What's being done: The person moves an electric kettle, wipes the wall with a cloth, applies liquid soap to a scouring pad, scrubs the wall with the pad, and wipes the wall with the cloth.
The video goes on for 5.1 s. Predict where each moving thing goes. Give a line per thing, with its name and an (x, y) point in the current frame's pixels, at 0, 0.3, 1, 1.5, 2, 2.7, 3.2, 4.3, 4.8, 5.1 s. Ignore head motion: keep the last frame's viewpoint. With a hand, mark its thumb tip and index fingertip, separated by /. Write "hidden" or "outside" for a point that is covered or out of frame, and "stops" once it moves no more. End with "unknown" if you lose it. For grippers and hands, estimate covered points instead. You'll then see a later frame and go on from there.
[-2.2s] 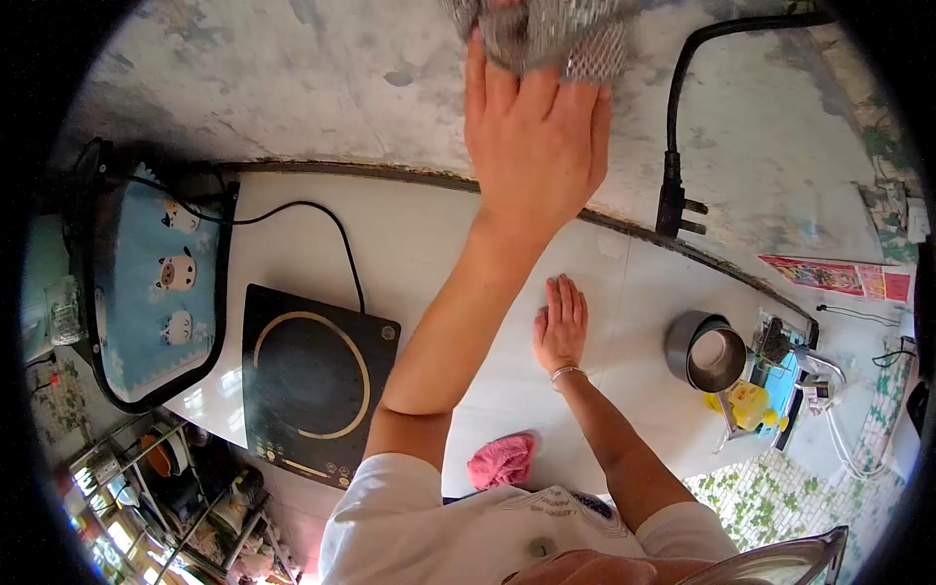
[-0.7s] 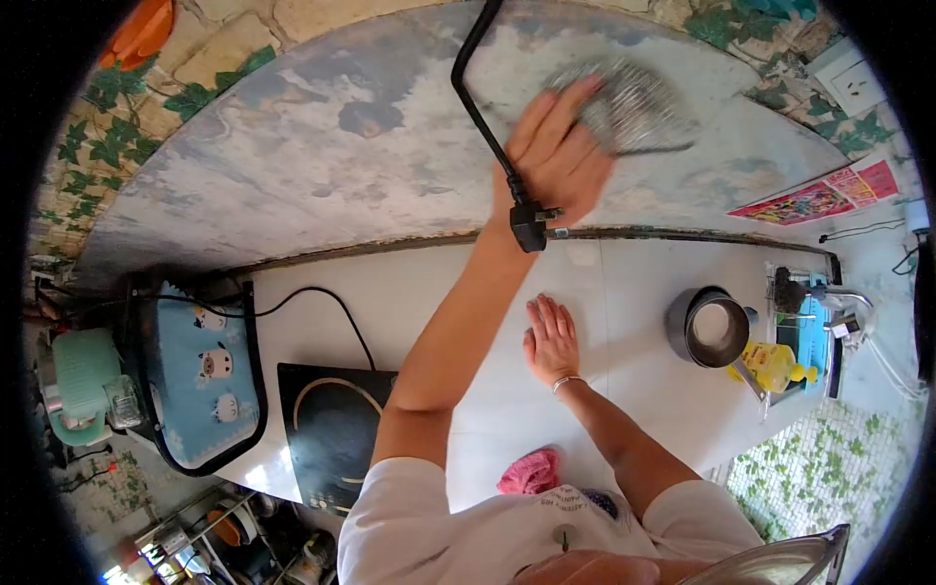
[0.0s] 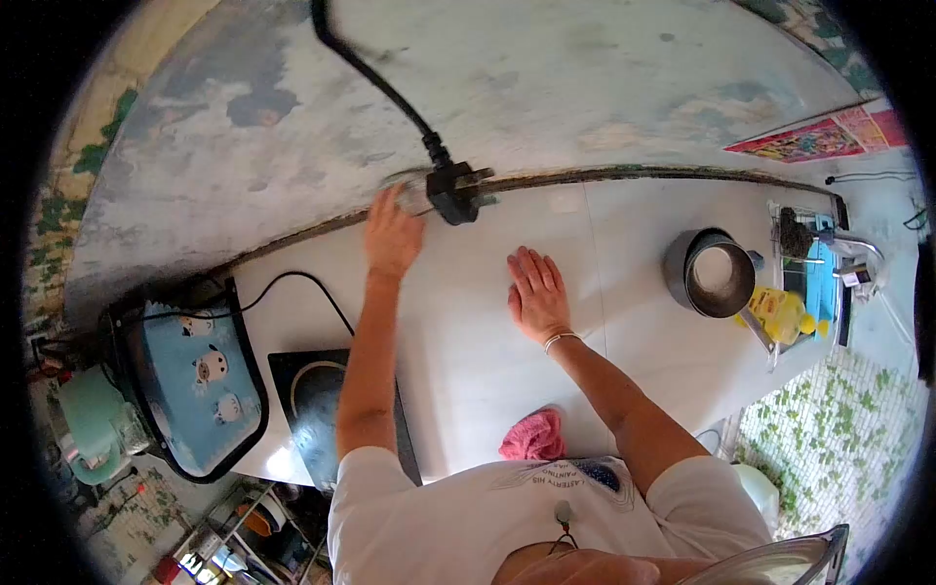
silver mesh scouring pad: (409, 192) (540, 184) (504, 296) (548, 172) (580, 182) (644, 174) (685, 169) hidden hidden (775, 167)
left hand: (418, 216)/(413, 217) (524, 216)/(528, 207) (501, 284)/(500, 279) (462, 294)/(441, 271) (464, 295)/(444, 270) (468, 295)/(446, 269) (470, 295)/(447, 269) (476, 297)/(451, 269) (465, 298)/(441, 272) (491, 294)/(459, 281)
right hand: (513, 290)/(512, 259) (514, 288)/(515, 258) (516, 303)/(504, 283) (544, 178)/(552, 174) (573, 177)/(579, 171) (636, 167)/(652, 165) (664, 158)/(674, 164) (758, 155)/(752, 141) (769, 153)/(759, 136) (797, 168)/(784, 150)

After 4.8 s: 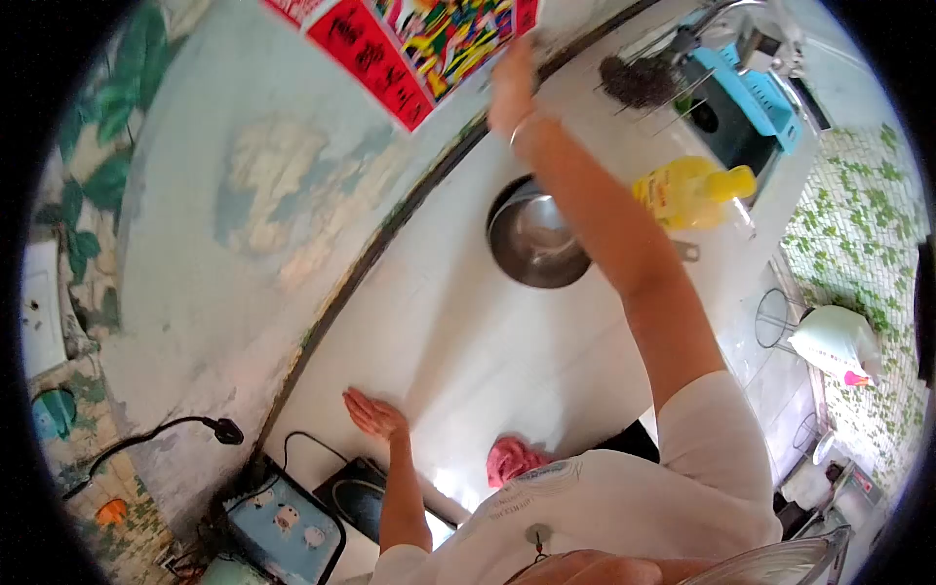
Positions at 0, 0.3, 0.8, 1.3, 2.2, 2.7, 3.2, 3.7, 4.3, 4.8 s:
silver mesh scouring pad: hidden (540, 38) (588, 3) outside hidden (234, 255) (362, 460) (336, 537) (187, 525) (220, 490)
left hand: (373, 400)/(349, 391) (397, 379)/(371, 384) (412, 378)/(382, 381) (412, 378)/(383, 383) (413, 385)/(382, 387) (422, 409)/(398, 405) (499, 486)/(489, 478) (367, 552)/(358, 550) (365, 530)/(356, 524) (357, 534)/(343, 528)
right hand: (508, 38)/(493, 30) (557, 13)/(530, 11) outside outside unknown

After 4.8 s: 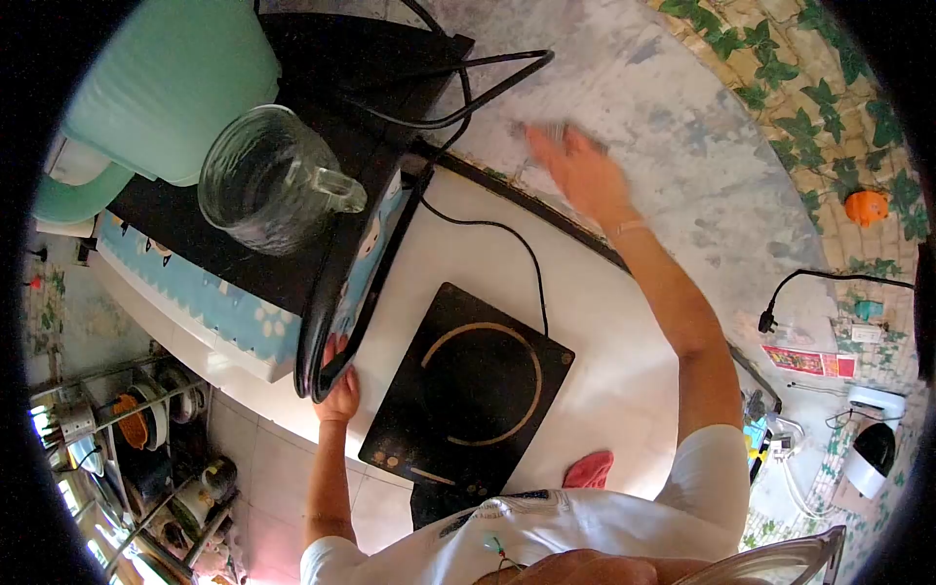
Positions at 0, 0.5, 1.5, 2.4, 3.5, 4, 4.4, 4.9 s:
silver mesh scouring pad: (547, 140) (584, 174) (568, 272) (574, 278) (678, 171) (649, 146) (556, 205) (496, 181)
left hand: (348, 366)/(343, 337) (345, 368)/(339, 358) (349, 370)/(337, 350) (344, 366)/(334, 357) (342, 364)/(333, 357) (345, 367)/(332, 339) (343, 371)/(331, 339) (347, 370)/(335, 349)
right hand: (555, 167)/(535, 131) (582, 199)/(554, 174) (448, 109)/(440, 91) (577, 291)/(577, 280) (664, 172)/(657, 153) (650, 173)/(641, 137) (569, 227)/(559, 193) (521, 201)/(503, 170)

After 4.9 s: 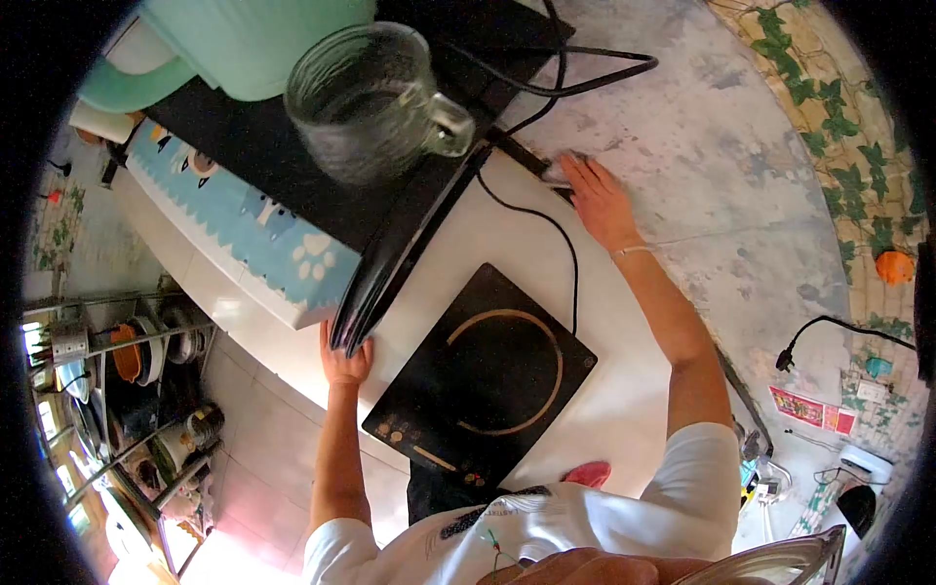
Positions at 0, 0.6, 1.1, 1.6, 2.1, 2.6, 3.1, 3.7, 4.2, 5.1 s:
silver mesh scouring pad: (563, 171) (559, 128) (755, 143) (810, 265) (771, 245) (796, 292) (656, 271) (680, 202) (619, 315) (619, 315)
pink cloth: (588, 475) (588, 475) (588, 475) (588, 475) (588, 475) (588, 475) (588, 475) (588, 475) (588, 475) (828, 386)
left hand: (368, 335)/(359, 312) (363, 337)/(357, 312) (363, 332)/(356, 304) (362, 331)/(351, 315) (361, 332)/(348, 311) (363, 329)/(351, 306) (358, 328)/(346, 306) (358, 330)/(348, 305) (364, 329)/(350, 311) (351, 318)/(331, 301)
right hand: (576, 197)/(565, 164) (552, 164)/(545, 134) (732, 174)/(757, 137) (783, 277)/(810, 269) (746, 266)/(772, 247) (770, 298)/(801, 302) (642, 278)/(672, 277) (694, 237)/(713, 216) (662, 406)/(677, 392) (828, 375)/(836, 387)

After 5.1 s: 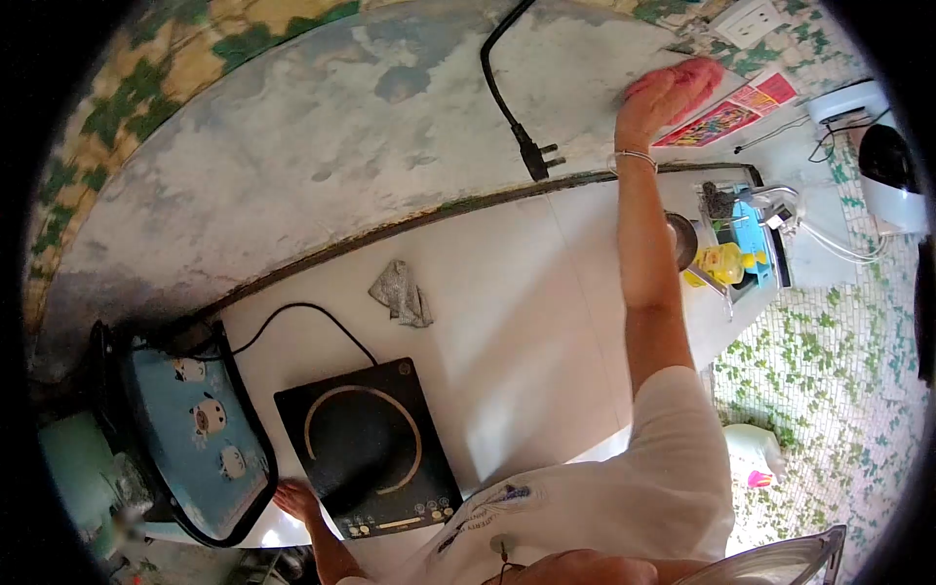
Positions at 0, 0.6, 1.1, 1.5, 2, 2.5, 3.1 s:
pink cloth: (679, 85) (651, 86) (487, 184) (368, 203) (283, 131) (285, 272) (156, 297)
right hand: (666, 72)/(702, 69) (609, 88)/(651, 78) (495, 197)/(498, 181) (391, 197)/(388, 178) (350, 160)/(363, 147) (324, 246)/(319, 240) (214, 294)/(196, 296)

